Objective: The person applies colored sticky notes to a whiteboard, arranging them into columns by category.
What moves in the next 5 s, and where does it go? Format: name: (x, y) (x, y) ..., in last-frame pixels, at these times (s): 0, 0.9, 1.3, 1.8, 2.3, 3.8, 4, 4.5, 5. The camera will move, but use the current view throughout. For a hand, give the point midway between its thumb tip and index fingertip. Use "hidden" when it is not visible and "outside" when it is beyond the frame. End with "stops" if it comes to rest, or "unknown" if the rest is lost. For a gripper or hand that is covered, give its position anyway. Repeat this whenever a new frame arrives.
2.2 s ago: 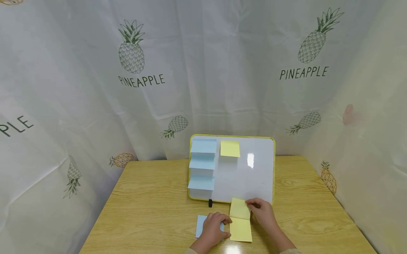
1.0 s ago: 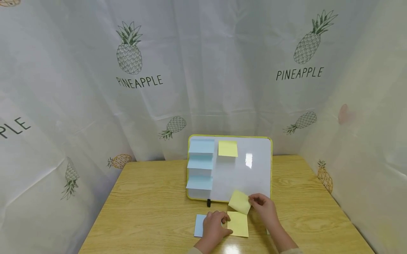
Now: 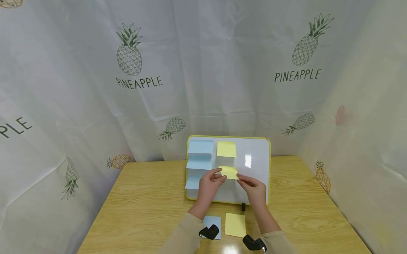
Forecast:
yellow square sticky note: (228, 172) (226, 167) (226, 168) (226, 168) (225, 168) (222, 167) (224, 167) stops
left hand: (226, 174) (223, 171) (222, 172) (222, 172) (222, 172) (214, 177) (216, 183) (222, 203) (227, 226)
right hand: (240, 181) (236, 175) (235, 175) (235, 168) (234, 166) (218, 169) (220, 176) (231, 201) (237, 227)

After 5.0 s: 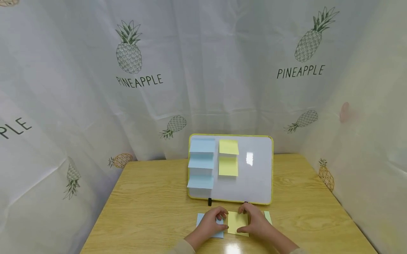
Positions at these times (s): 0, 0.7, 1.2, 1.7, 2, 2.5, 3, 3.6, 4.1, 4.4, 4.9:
yellow square sticky note: hidden hidden (237, 221) (236, 219) (236, 215) (240, 213) (240, 210) (241, 208) (241, 205) (244, 201) (246, 202)
left hand: (230, 225) (233, 232) (232, 228) (231, 228) (231, 231) (235, 231) (235, 231) (235, 231) (235, 231) (235, 231) (235, 225)
right hand: (239, 227) (239, 233) (240, 229) (244, 225) (244, 221) (243, 217) (243, 211) (246, 209) (248, 205) (251, 201) (253, 202)

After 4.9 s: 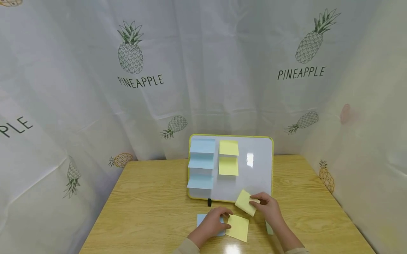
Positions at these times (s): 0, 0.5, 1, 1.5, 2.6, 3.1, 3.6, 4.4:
yellow square sticky note: (246, 202) (239, 201) (231, 189) (228, 188) (226, 188) (227, 188) (227, 187) (223, 188)
left hand: (235, 225) (233, 203) (228, 193) (223, 190) (221, 188) (221, 189) (221, 189) (212, 191)
right hand: (252, 203) (248, 201) (242, 199) (236, 199) (235, 197) (237, 189) (234, 187) (224, 189)

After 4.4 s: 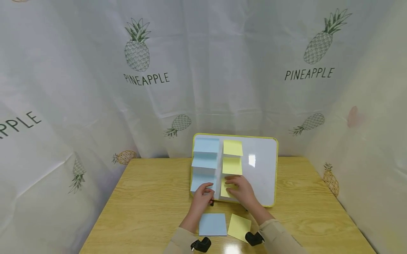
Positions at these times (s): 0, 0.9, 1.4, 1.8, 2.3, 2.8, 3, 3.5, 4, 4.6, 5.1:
narrow green sticky note pad: (272, 225) (272, 225) (272, 225) (273, 224) (268, 226) (264, 229) (264, 229) (263, 230) (263, 230) (259, 230) (257, 230)
narrow green sticky note: hidden hidden hidden hidden hidden hidden hidden (262, 227) (262, 222) (259, 219) (258, 215)
left hand: (215, 191) (224, 200) (243, 212) (254, 223) (256, 232) (258, 235) (258, 235) (260, 236) stops
right hand: (227, 189) (237, 203) (262, 219) (272, 228) (267, 232) (263, 236) (262, 236) (262, 232) (264, 225) (264, 220) (262, 219)

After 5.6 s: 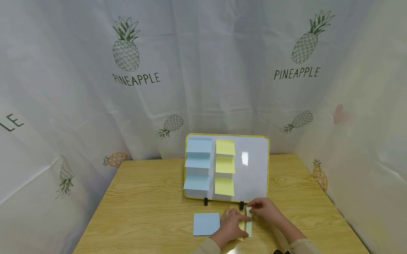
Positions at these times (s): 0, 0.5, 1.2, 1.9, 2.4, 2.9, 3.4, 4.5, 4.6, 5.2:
narrow green sticky note: (249, 210) (249, 209) (250, 206) (249, 203) (252, 188) (254, 175) (248, 161) (243, 150) stops
left hand: (254, 231) (254, 230) (254, 229) (253, 227) (253, 227) (249, 196) (241, 164) (237, 146) (238, 146) (243, 148)
right hand: (251, 212) (252, 209) (253, 205) (252, 201) (256, 187) (254, 177) (250, 169) (246, 155) stops

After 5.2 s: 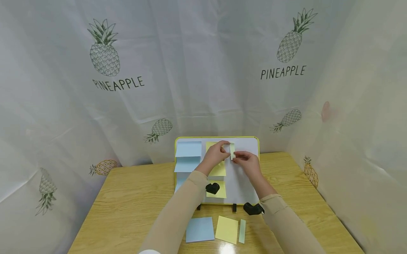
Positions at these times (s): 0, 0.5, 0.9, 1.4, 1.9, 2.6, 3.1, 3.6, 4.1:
left hand: (232, 150) (232, 148) (234, 148) (237, 149) (238, 151) (246, 179) (241, 210) (239, 234) (238, 239)
right hand: (236, 157) (236, 158) (239, 164) (248, 177) (253, 186) (255, 205) (251, 221) (245, 235) (243, 238)

